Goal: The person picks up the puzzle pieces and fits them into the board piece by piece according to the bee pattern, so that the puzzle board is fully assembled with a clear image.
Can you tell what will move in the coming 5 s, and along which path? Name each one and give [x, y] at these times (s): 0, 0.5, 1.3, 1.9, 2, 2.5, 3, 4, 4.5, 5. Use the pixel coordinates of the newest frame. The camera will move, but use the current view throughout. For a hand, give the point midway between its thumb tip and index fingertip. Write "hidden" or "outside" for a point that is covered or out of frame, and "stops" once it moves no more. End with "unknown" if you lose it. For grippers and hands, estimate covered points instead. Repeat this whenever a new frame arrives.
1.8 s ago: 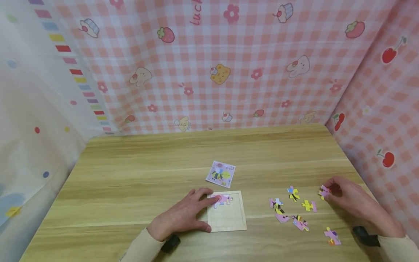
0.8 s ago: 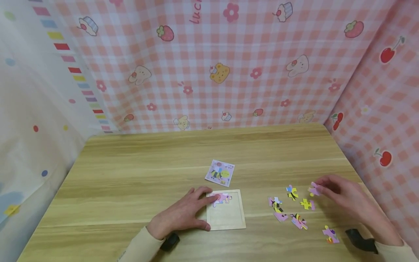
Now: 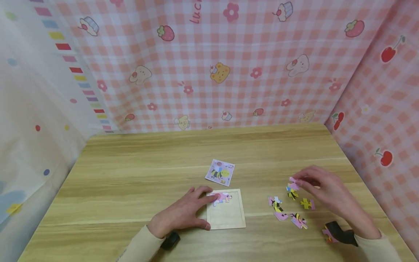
pink corner puzzle piece with yellow tab: [295, 183] [282, 185] [262, 188] [247, 191] [245, 192] [240, 194] [236, 197] stops
right hand: [290, 180] [277, 180] [258, 183] [244, 184] [242, 185] [237, 186] [234, 188] [235, 192] [233, 203] [234, 203]

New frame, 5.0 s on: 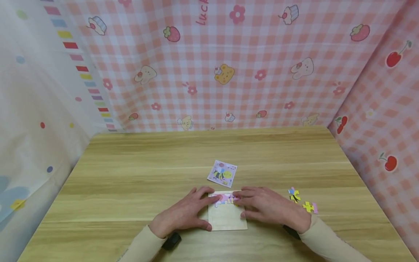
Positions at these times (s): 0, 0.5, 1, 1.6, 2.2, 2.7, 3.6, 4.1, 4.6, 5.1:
right hand: [235, 205] [234, 206] [234, 205] [235, 206] [235, 205] [236, 202] [257, 187] [270, 182] [277, 186] [275, 193]

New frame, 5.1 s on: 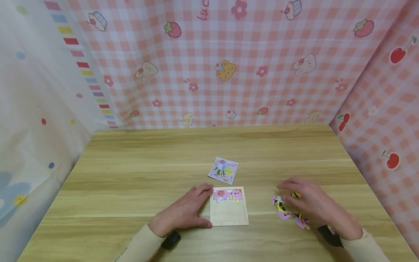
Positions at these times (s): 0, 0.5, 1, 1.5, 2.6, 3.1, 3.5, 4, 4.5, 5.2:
pink puzzle piece with bee tail and white wing: [278, 201] [278, 201] [278, 201] [277, 201] [263, 197] [252, 196] [244, 197] [233, 200] [224, 203] [219, 205]
right hand: [276, 190] [273, 196] [273, 198] [274, 196] [262, 191] [251, 190] [243, 191] [233, 193] [224, 196] [219, 196]

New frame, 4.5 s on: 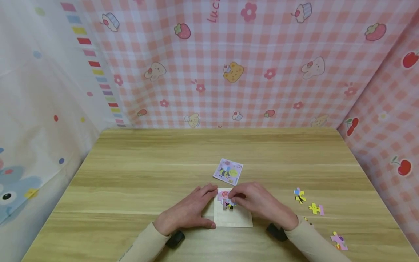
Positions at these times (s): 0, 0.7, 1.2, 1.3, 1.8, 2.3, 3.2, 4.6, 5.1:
right hand: [229, 197] [223, 197] [224, 196] [224, 197] [226, 198] [228, 210] [228, 213] [230, 210] [234, 201]

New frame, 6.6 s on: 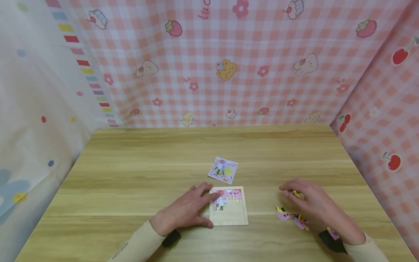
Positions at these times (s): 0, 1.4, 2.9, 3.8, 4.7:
yellow striped puzzle piece with blue wing: [297, 193] hidden [296, 191] [288, 193] [273, 192]
right hand: [278, 190] [273, 206] [288, 189] [284, 185] [271, 185]

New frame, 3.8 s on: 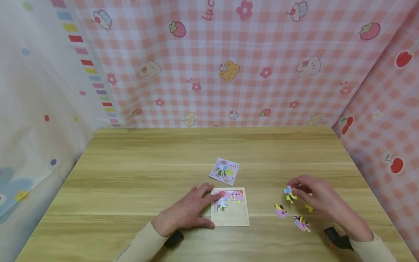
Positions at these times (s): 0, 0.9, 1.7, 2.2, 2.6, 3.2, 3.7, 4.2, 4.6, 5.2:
yellow striped puzzle piece with blue wing: [290, 194] [275, 194] [261, 195] [248, 195] [239, 198] [233, 201] [231, 204] stops
right hand: [286, 186] [273, 187] [259, 186] [248, 187] [239, 189] [234, 192] [231, 195] [229, 197] [229, 197] [234, 202]

